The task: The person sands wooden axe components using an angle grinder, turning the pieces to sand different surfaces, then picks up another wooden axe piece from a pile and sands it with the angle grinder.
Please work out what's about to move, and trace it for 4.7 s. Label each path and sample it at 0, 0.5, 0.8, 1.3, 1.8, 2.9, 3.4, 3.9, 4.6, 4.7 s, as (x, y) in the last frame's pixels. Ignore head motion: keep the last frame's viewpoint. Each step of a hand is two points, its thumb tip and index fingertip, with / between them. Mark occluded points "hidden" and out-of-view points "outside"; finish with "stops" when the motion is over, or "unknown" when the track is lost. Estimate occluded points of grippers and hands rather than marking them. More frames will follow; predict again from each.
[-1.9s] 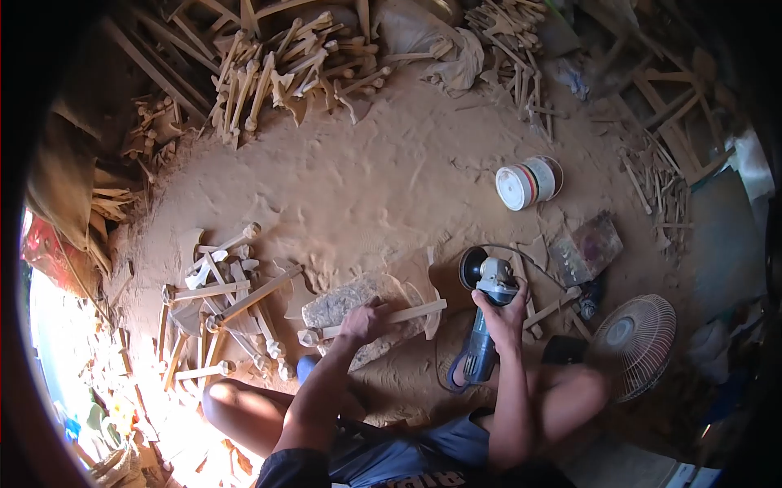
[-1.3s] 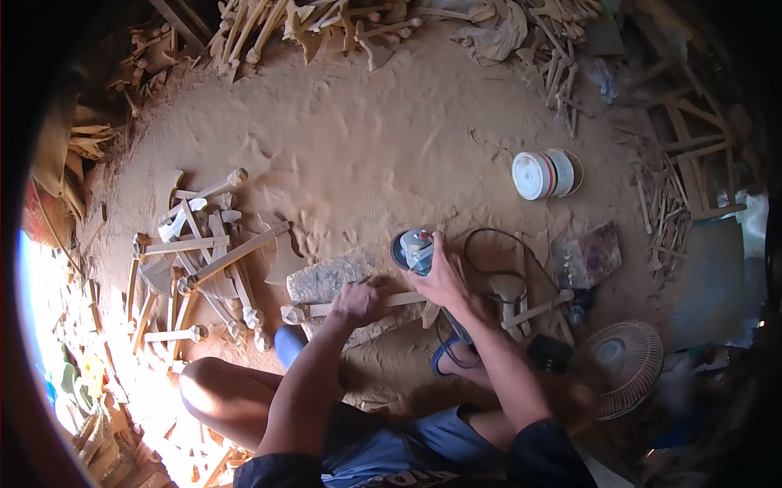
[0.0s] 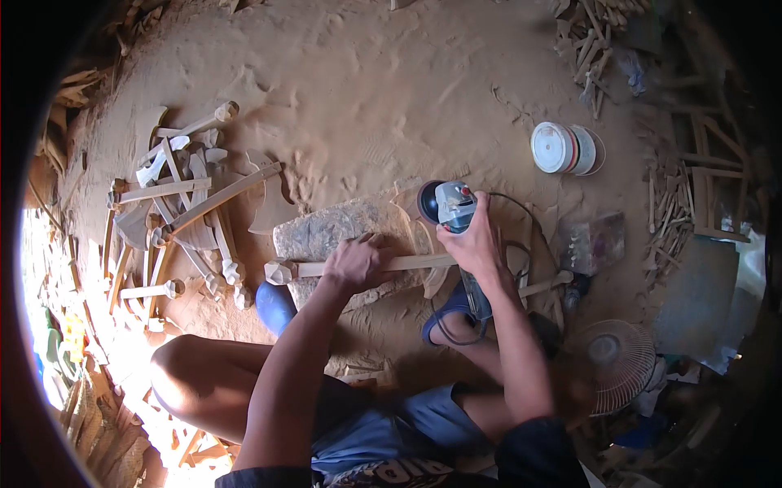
blue angle grinder: (463, 240) (455, 245) (484, 228) (459, 241) (448, 251) (484, 230) (475, 227) (470, 232) (458, 243) (482, 237)
right hand: (441, 227)/(476, 193) (437, 236)/(469, 194) (466, 210)/(500, 186) (439, 227)/(472, 194) (428, 244)/(460, 205) (466, 214)/(501, 187) (454, 214)/(489, 185) (452, 221)/(488, 192) (441, 232)/(475, 197) (465, 222)/(502, 194)

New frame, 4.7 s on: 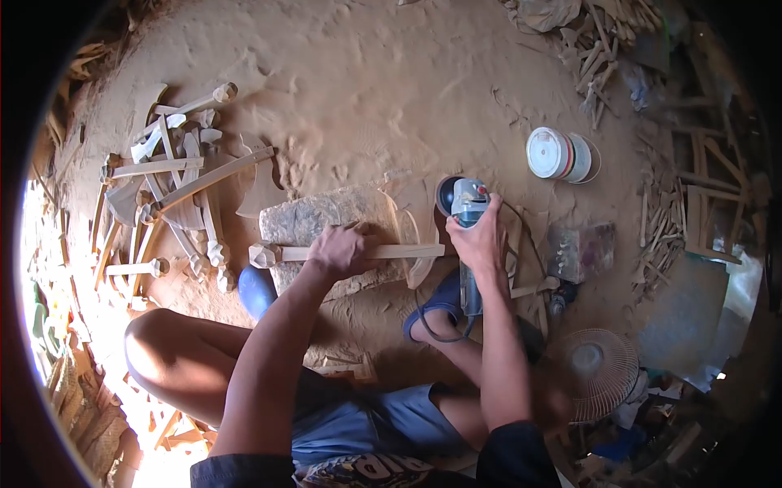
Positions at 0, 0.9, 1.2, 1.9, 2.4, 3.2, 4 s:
blue angle grinder: (469, 234) (449, 250) (455, 244) (435, 222) (431, 212) (427, 201) (455, 198)
right hand: (453, 217)/(492, 193) (431, 240)/(468, 206) (438, 230)/(475, 198) (414, 210)/(449, 175) (406, 200)/(438, 160) (403, 193)/(423, 149) (429, 184)/(461, 145)

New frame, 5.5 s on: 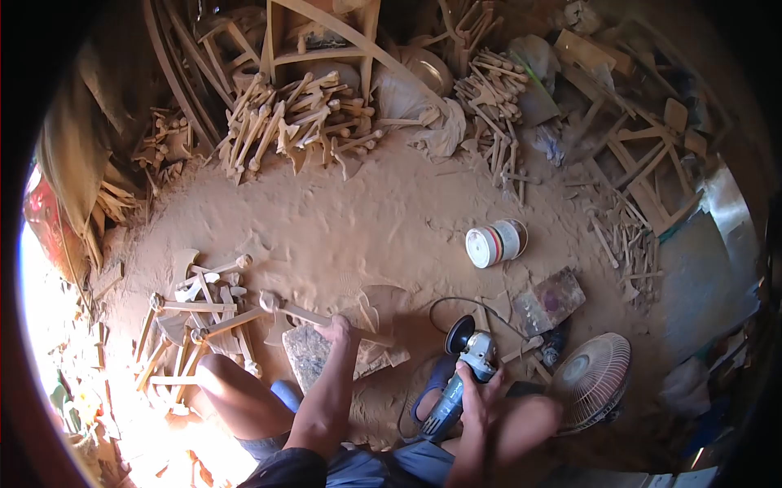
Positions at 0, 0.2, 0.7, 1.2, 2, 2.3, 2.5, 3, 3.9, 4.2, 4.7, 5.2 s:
wooden axe with faceted pommel: (349, 331) (335, 308) (364, 318) (363, 312) stops
blue angle grinder: (461, 384) (462, 386) (458, 389) (446, 368) (444, 375) (441, 373) (444, 373) (449, 365) (453, 353) (449, 343) (453, 356) (448, 371)
left hand: (332, 311)/(322, 314) (343, 297)/(339, 290) (372, 292)/(369, 306) (375, 297)/(373, 301) stops
right hand: (460, 365)/(495, 352) (467, 366)/(486, 358) (459, 367)/(468, 359) (440, 343)/(444, 348) (440, 347)/(435, 360) (440, 347)/(434, 360) (439, 345)/(434, 359) (442, 339)/(439, 350) (438, 328)/(444, 336) (433, 320)/(440, 324) (438, 331)/(443, 339) (438, 347)/(439, 356)

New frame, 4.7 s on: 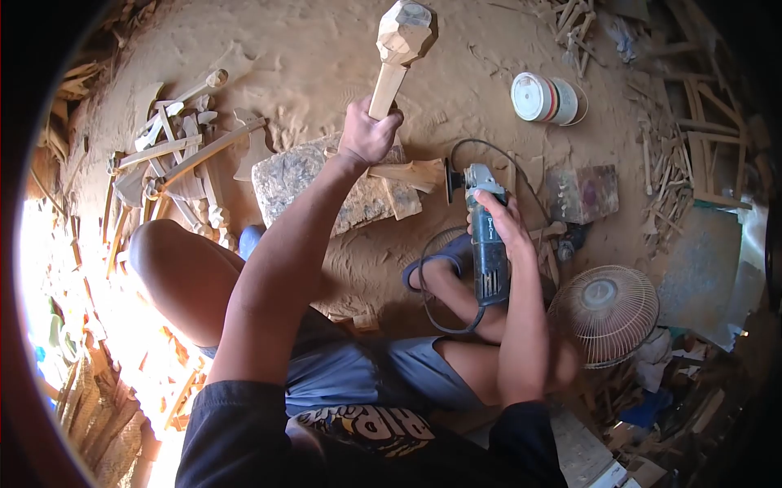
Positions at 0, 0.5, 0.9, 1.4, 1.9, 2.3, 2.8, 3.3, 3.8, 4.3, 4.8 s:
wooden axe with faceted pommel: (375, 134) (372, 137) (370, 137) (382, 139) (384, 140) (383, 142) (371, 205) (354, 229) (336, 200) stops
blue angle grinder: (486, 231) (468, 242) (483, 230) (471, 236) (464, 240) (481, 235) (508, 243) (543, 263) (474, 261) (443, 265) (437, 266)
left hand: (398, 116)/(393, 117) (394, 114)/(391, 120) (392, 118)/(392, 119) (404, 117)/(401, 121) (405, 125)/(404, 128) (403, 125)/(402, 127) (394, 210)/(386, 201) (346, 270)/(356, 255) (327, 232)/(324, 228) (323, 236)/(320, 236) (318, 242)/(317, 240)
right hand: (476, 191)/(476, 201) (464, 207)/(460, 218) (477, 191)/(475, 199) (472, 195)/(464, 208) (466, 201)/(453, 219) (478, 191)/(471, 205) (504, 207)/(518, 202) (552, 235)/(565, 226) (450, 257)/(496, 219) (424, 267)/(460, 226) (419, 269)/(451, 226)

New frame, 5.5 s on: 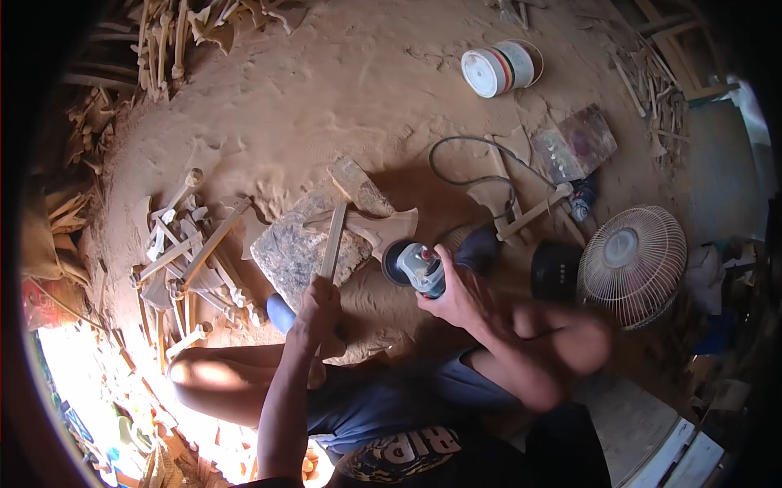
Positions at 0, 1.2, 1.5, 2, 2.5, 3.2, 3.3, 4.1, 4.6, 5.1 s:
wooden axe with faceted pommel: (331, 253) (329, 252) (333, 264) (319, 262) (292, 262) (278, 253) stops
blue angle grinder: (435, 282) (478, 213) (551, 213) (525, 222) (502, 235) (346, 252) (341, 252) (336, 263) stops
left hand: (332, 289)/(327, 288) (332, 293)/(328, 289) (312, 277)/(327, 302) (303, 296)/(304, 281) (256, 255)/(262, 245) (271, 222)/(271, 223) stops
right hand: (423, 295)/(440, 245) (456, 202)/(490, 169) (530, 191)/(574, 153) (506, 201)/(550, 156) (486, 214)/(519, 168) (337, 261)/(322, 204) (338, 262)/(317, 210) (337, 274)/(315, 221) (338, 275)/(317, 226) (337, 280)/(315, 232)

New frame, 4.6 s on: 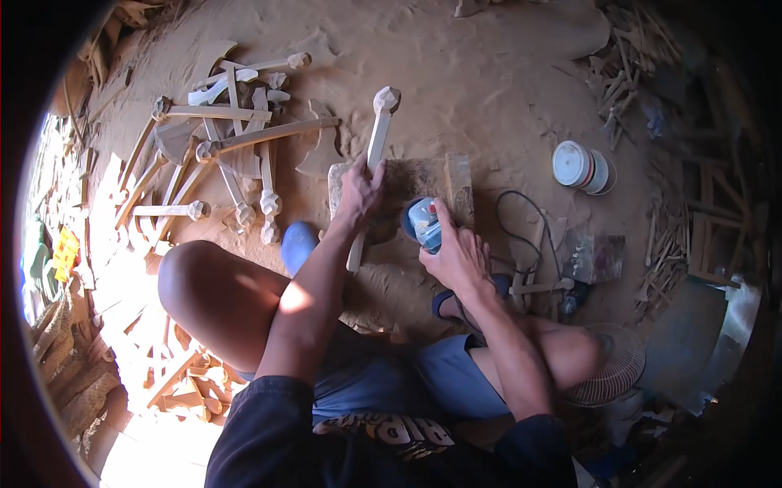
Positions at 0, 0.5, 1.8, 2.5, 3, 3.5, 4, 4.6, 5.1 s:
wooden axe with faceted pommel: (368, 194) (368, 196) (362, 202) (364, 201) (364, 200) (364, 200) (365, 200) (362, 195) (386, 205)
blue angle grinder: (439, 240) (436, 244) (416, 265) (427, 252) (414, 265) (429, 253) (430, 253) (502, 261) (519, 283)
left hand: (383, 163)/(375, 160) (384, 163)/(375, 164) (368, 165)/(359, 166) (371, 165)/(361, 166) (370, 165)/(359, 164) (371, 164)/(361, 163) (372, 166)/(362, 164) (358, 160)/(356, 163) (377, 167)/(381, 175)
right hand: (429, 250)/(440, 198) (425, 254)/(435, 203) (406, 278)/(412, 222) (421, 267)/(420, 214) (406, 279)/(416, 226) (418, 271)/(428, 218) (419, 272)/(426, 217) (485, 249)/(527, 216) (501, 273)/(543, 240)

